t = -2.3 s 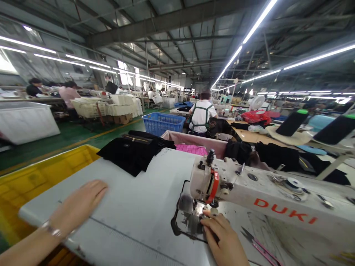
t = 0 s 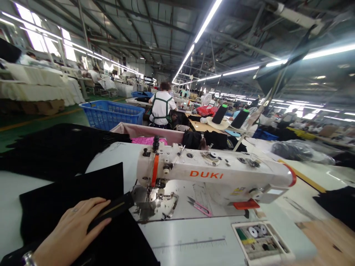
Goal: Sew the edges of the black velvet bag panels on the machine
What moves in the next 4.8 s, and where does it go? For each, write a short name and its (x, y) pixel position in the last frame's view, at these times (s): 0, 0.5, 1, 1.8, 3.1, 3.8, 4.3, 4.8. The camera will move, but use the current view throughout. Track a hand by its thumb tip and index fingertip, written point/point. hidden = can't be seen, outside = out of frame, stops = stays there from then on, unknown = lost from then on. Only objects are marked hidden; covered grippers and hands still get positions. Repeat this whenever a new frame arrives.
black velvet bag panel with zipper: (83, 222) (88, 254) outside outside outside outside outside outside
left hand: (107, 219)/(109, 204) (111, 214)/(113, 202) (103, 227)/(103, 223) outside/(107, 252) outside/(100, 250) outside/(94, 261) outside/(96, 259) unknown

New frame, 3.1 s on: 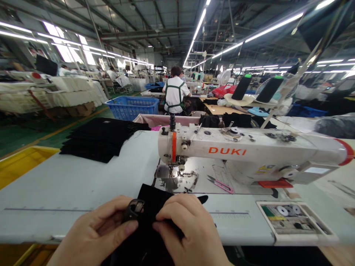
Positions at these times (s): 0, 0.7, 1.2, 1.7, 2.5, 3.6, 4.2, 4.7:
black velvet bag panel with zipper: (145, 229) (144, 230) (143, 233) (108, 234) (133, 187) (134, 185) (138, 185) (139, 182)
left hand: (136, 221)/(138, 206) (133, 219)/(135, 213) (134, 216)/(137, 212) unknown
right hand: (160, 220)/(158, 223) (156, 224)/(154, 213) (157, 220)/(155, 222) (143, 228)/(126, 225) (170, 193)/(167, 192) (187, 195)/(175, 188) (168, 226)/(174, 211) (173, 223)/(174, 220)

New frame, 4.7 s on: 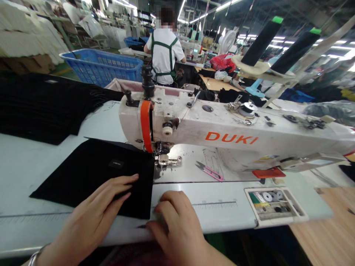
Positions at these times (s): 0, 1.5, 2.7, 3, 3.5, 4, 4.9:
black velvet bag panel with zipper: (103, 176) (103, 173) (106, 167) (105, 156) (106, 153) (109, 152) (107, 149)
left hand: (126, 198)/(135, 181) (132, 206)/(153, 195) (136, 203)/(151, 205) (140, 189)/(151, 190) (141, 184)/(151, 186) (141, 185)/(149, 185) (143, 177)/(151, 178)
right hand: (151, 219)/(153, 218) (145, 212)/(148, 217) (154, 207)/(150, 208) (153, 199)/(147, 192) (162, 152)/(159, 151) (157, 143)/(158, 137) (157, 185)/(149, 181)

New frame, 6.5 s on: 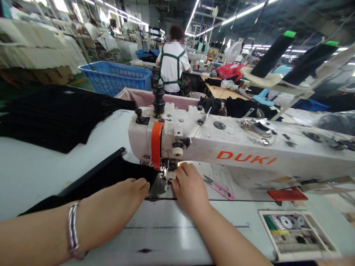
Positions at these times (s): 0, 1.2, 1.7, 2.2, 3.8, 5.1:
black velvet bag panel with zipper: (103, 181) (113, 227) (98, 243) (107, 236) (115, 202) (128, 148)
right hand: (173, 177)/(171, 179) (146, 224)/(152, 190) outside/(146, 265) outside (151, 252)/(148, 254) (166, 187)/(160, 180)

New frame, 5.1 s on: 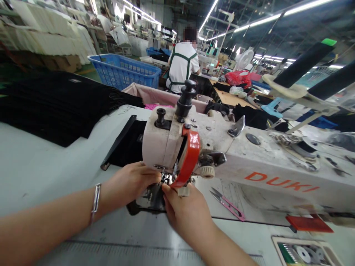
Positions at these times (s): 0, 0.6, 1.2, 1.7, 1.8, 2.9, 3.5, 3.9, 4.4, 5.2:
black velvet bag panel with zipper: (132, 148) (115, 173) (87, 214) (93, 226) (92, 226) (102, 206) (115, 169) (120, 153) (117, 168) (119, 156)
right hand: (169, 195)/(163, 187) (181, 192)/(176, 192) (180, 186)/(175, 190) (166, 226)/(163, 230) (166, 228)/(166, 235) (170, 218)/(158, 219) (172, 206)/(160, 188) (180, 186)/(180, 192) (167, 198)/(161, 199) (173, 191)/(164, 190)

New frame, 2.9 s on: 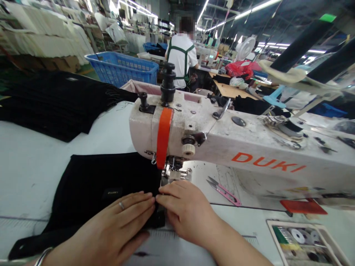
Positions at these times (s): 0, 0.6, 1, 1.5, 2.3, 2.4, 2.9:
black velvet bag panel with zipper: (103, 194) (114, 161) (117, 145) (115, 159) (117, 149) stops
left hand: (143, 229)/(157, 209) (152, 188)/(160, 178) (142, 178)/(153, 177) (153, 181)/(158, 181) (156, 168)/(159, 172) stops
right hand: (166, 204)/(156, 204) (169, 193)/(158, 178) (177, 175)/(177, 181) (164, 186)/(158, 187) (170, 180)/(161, 179) stops

